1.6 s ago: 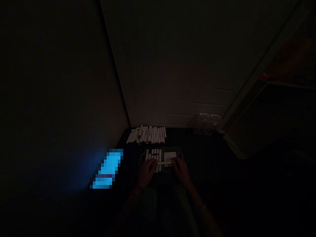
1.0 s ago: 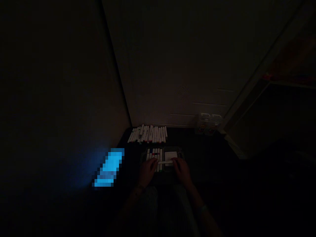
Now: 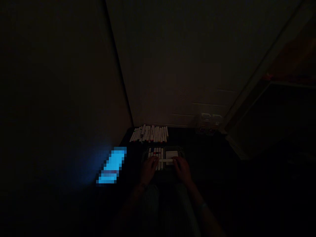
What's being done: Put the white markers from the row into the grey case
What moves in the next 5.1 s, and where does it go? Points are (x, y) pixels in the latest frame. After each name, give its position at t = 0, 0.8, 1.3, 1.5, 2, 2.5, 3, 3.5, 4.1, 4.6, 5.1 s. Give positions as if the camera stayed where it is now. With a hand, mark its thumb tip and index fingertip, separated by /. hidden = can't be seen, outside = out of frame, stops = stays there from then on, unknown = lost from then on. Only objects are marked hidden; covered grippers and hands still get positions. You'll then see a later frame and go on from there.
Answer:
white marker: (166, 160) (162, 156) (172, 148) (168, 152) (168, 156) (167, 158) stops
left hand: (158, 161)/(160, 160) (159, 162)/(157, 153) (169, 171)/(164, 154) (169, 171)/(164, 154) (169, 171)/(165, 156) (169, 171)/(165, 156) (169, 171)/(164, 154) (168, 172)/(169, 161) (168, 172)/(170, 164) stops
right hand: (176, 161)/(172, 159) (167, 158)/(165, 155) (172, 147)/(171, 149) (168, 148)/(169, 152) (168, 151)/(168, 154) (168, 153)/(168, 146) (167, 152)/(167, 145) (168, 151)/(166, 147) (168, 151)/(167, 148) (169, 151)/(167, 148) (170, 150)/(169, 147)

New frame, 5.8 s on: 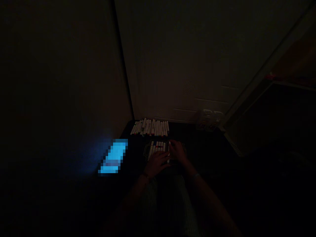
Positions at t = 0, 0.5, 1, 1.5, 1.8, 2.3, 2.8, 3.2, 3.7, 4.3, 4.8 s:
white marker: (169, 152) (169, 152) (170, 152) (173, 150) (176, 148) (168, 152) stops
left hand: (169, 165)/(172, 157) (169, 165)/(171, 154) (170, 164)/(169, 149) (169, 165)/(167, 148) (169, 165)/(166, 149) (169, 165)/(171, 156) (169, 165)/(171, 156) (169, 165)/(171, 156) (169, 165)/(171, 156) (169, 165)/(171, 156) (168, 165)/(170, 160)
right hand: (171, 145)/(169, 141) (171, 145)/(170, 141) (172, 145)/(171, 141) (176, 143)/(174, 139) (178, 141)/(177, 137) (169, 145)/(168, 141) stops

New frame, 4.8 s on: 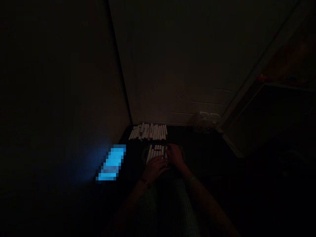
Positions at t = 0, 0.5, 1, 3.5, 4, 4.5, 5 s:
right hand: (168, 150)/(168, 146) (168, 152)/(168, 148) (174, 153)/(173, 147) (183, 154)/(181, 150) (175, 159)/(175, 150) (171, 158)/(169, 152) (172, 156)/(172, 155)

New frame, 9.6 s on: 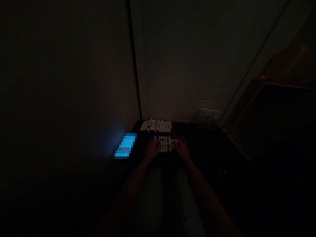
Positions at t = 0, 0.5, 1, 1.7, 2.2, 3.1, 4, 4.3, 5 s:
white marker: (167, 144) (167, 142) (167, 143) (167, 143) (167, 143) (167, 143) (163, 138) (162, 137) (168, 144)
right hand: (175, 142)/(176, 143) (175, 142)/(176, 143) (175, 142)/(175, 143) (175, 142)/(175, 144) (174, 142)/(175, 144) (174, 142)/(175, 144) (165, 139)/(164, 140) (169, 139)/(166, 139) (175, 143)/(174, 143)

